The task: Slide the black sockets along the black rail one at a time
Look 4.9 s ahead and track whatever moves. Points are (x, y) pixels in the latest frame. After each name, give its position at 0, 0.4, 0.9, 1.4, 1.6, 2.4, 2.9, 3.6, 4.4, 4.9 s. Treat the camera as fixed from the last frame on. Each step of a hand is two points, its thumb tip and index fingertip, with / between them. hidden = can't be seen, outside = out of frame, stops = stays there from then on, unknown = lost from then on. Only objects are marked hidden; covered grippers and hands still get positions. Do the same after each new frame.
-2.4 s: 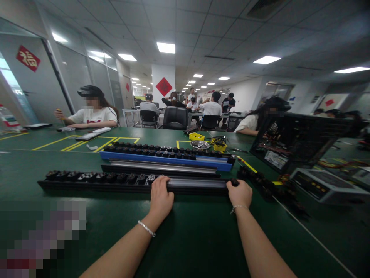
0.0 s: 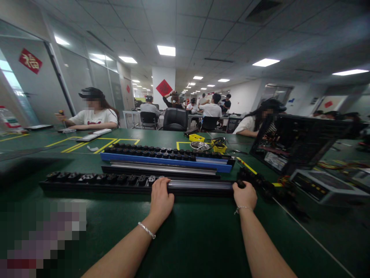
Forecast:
black socket: (241, 185) (242, 185) (242, 185) (243, 185) (244, 185) (245, 185) (247, 186) (250, 185) (271, 194) (288, 207)
right hand: (236, 183)/(240, 182) (236, 183)/(241, 182) (237, 183)/(242, 182) (238, 183)/(242, 183) (238, 183)/(243, 183) (240, 183)/(244, 183) (241, 183)/(246, 183) (244, 183)/(249, 183) (265, 193)/(271, 190) (282, 205)/(288, 205)

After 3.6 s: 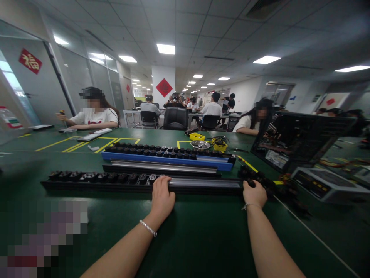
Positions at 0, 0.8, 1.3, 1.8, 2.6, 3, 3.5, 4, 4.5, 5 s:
black socket: (251, 183) (273, 192) (290, 205) hidden hidden hidden hidden hidden hidden hidden
right hand: (245, 181)/(250, 181) (267, 191)/(273, 188) (283, 203)/(290, 203) (265, 194)/(266, 185) (252, 185)/(245, 177) (243, 184)/(232, 176) (243, 176)/(239, 172) (221, 169)/(220, 163) (206, 183)/(205, 176) (201, 186)/(199, 181)

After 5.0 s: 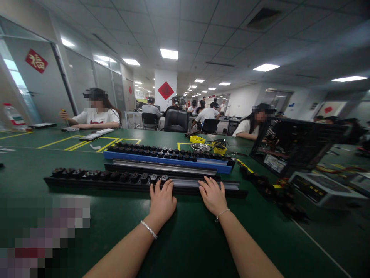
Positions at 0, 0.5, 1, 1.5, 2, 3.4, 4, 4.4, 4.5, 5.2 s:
black socket: (165, 179) (167, 180) (168, 180) (169, 180) (171, 180) (177, 181) (180, 181) (181, 181) (181, 181) (185, 181)

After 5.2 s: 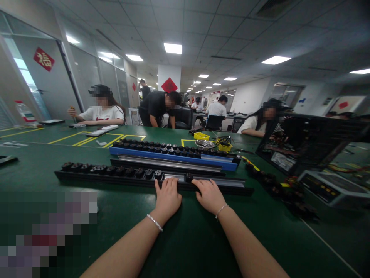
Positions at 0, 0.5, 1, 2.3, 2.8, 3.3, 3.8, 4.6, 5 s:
black socket: (189, 178) (189, 178) (191, 177) (191, 178) (191, 178) (192, 179) (194, 179) (196, 181) (201, 183)
left hand: (176, 193)/(178, 180) (176, 193)/(178, 179) (176, 193)/(178, 180) (177, 192)/(180, 182) (177, 191)/(180, 182) (180, 188)/(180, 183) (180, 187)/(180, 184) (181, 188)/(179, 187) (185, 191)/(182, 187)
right hand: (198, 192)/(191, 182) (199, 192)/(192, 182) (200, 191)/(194, 183) (199, 191)/(193, 184) (200, 190)/(194, 183) (200, 190)/(194, 184) (200, 190)/(196, 185) (199, 188)/(199, 188) (197, 183)/(201, 178)

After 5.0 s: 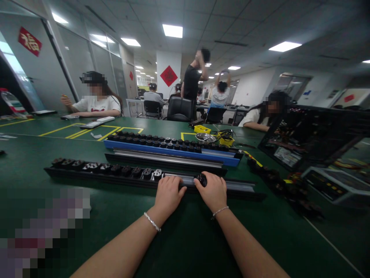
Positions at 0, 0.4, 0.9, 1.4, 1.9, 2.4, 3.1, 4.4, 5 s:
black socket: (202, 179) (202, 180) (203, 180) (203, 180) (205, 179) (205, 179) (207, 179) (213, 179) (216, 179)
left hand: (184, 187)/(182, 183) (186, 192)/(187, 177) (184, 193)/(188, 180) (183, 193)/(188, 181) stops
right hand: (197, 179)/(201, 174) (197, 180)/(200, 176) (199, 180)/(201, 176) (200, 180)/(202, 176) (202, 180)/(203, 173) (202, 180)/(205, 173) (205, 180)/(206, 173) (212, 181)/(213, 172) (215, 181)/(215, 172)

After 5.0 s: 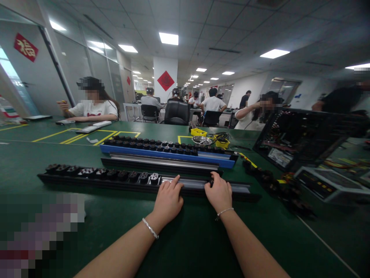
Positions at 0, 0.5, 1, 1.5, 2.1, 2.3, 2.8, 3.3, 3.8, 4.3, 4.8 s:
black socket: (212, 181) (213, 181) (215, 182) (216, 182) (218, 182) (218, 182) (222, 183) (223, 184) (225, 184) stops
right hand: (210, 183)/(211, 174) (212, 183)/(213, 173) (215, 183)/(215, 173) (216, 183)/(215, 173) (218, 184)/(216, 173) (218, 184)/(217, 173) (217, 183)/(223, 180) (219, 184)/(222, 180) (220, 184)/(223, 179) stops

